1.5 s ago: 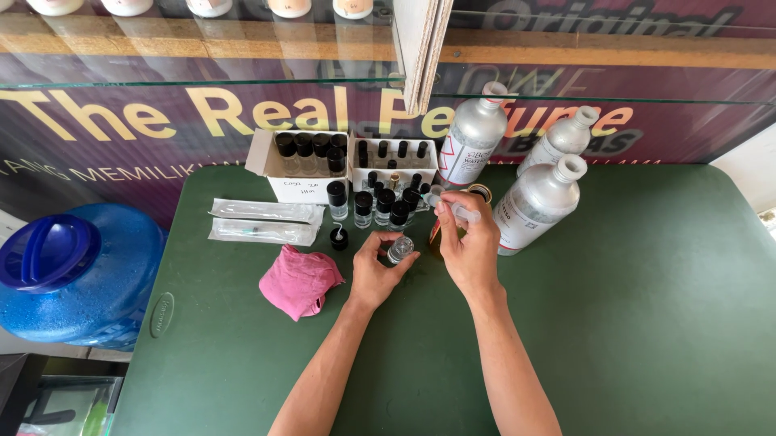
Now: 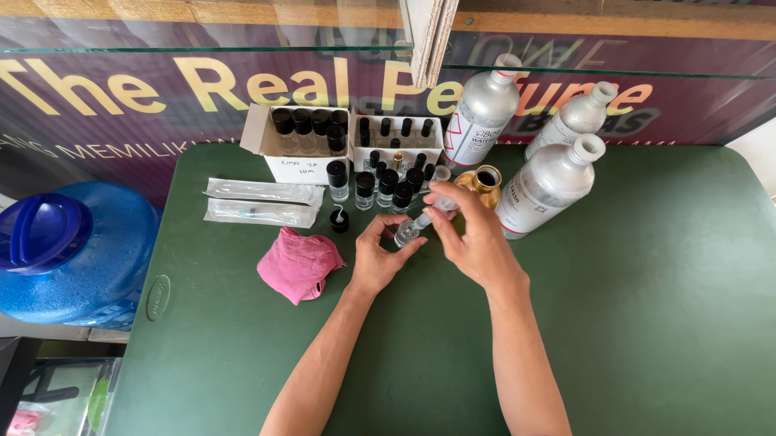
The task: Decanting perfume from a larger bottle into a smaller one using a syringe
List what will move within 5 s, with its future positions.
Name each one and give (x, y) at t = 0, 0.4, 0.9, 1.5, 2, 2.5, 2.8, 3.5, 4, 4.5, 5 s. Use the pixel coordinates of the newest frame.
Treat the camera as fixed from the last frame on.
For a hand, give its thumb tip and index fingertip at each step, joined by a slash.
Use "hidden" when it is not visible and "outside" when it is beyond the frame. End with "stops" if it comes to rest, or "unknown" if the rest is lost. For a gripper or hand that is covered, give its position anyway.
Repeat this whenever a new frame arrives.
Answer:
clear plastic syringe: (434, 212) (425, 201) (427, 204) (437, 202) (487, 184) (457, 194) (451, 197) (441, 200) (429, 191) (400, 186) (423, 192)
left hand: (425, 240)/(405, 222) (423, 239)/(405, 220) (422, 239)/(406, 221) (422, 235)/(410, 213) (421, 235)/(405, 213) (424, 239)/(400, 218) (426, 239)/(402, 220) (426, 241)/(405, 220) (423, 238)/(399, 208) (414, 228)/(397, 201) (424, 239)/(412, 209)
right hand: (430, 211)/(431, 182) (421, 199)/(435, 172) (420, 197)/(438, 177) (434, 198)/(456, 171) (483, 186)/(537, 159) (457, 193)/(485, 161) (450, 194)/(471, 162) (443, 193)/(454, 169) (415, 204)/(470, 150) (478, 197)/(569, 177) (413, 207)/(476, 150)

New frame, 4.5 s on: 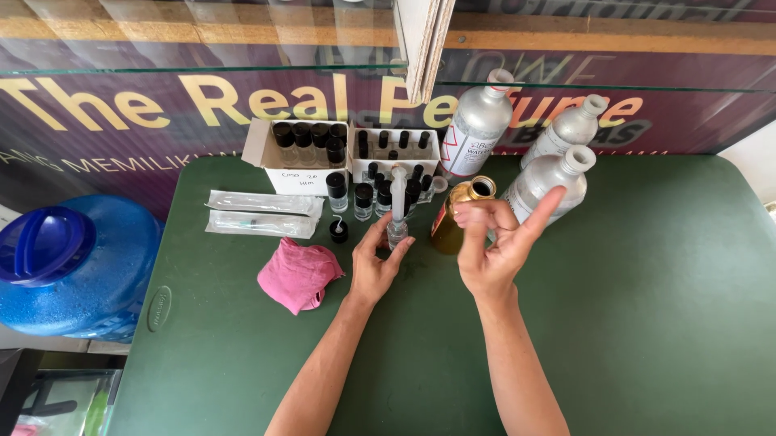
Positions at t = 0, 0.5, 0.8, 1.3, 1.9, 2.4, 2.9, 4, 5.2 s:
clear plastic syringe: (398, 197) (420, 204) (425, 202) (434, 219) (429, 224) (437, 226) (447, 224) (429, 226) (437, 224)
left hand: (411, 239)/(395, 213) (421, 249)/(410, 221) (420, 250)/(412, 222) (424, 253)/(405, 222) (425, 252)/(410, 229) stops
right hand: (473, 209)/(559, 190) (410, 218)/(471, 164) (419, 212)/(442, 171) (461, 201)/(450, 190) (451, 198)/(425, 221) (465, 196)/(439, 229) (475, 194)/(452, 226) (450, 200)/(429, 230) (458, 201)/(442, 230)

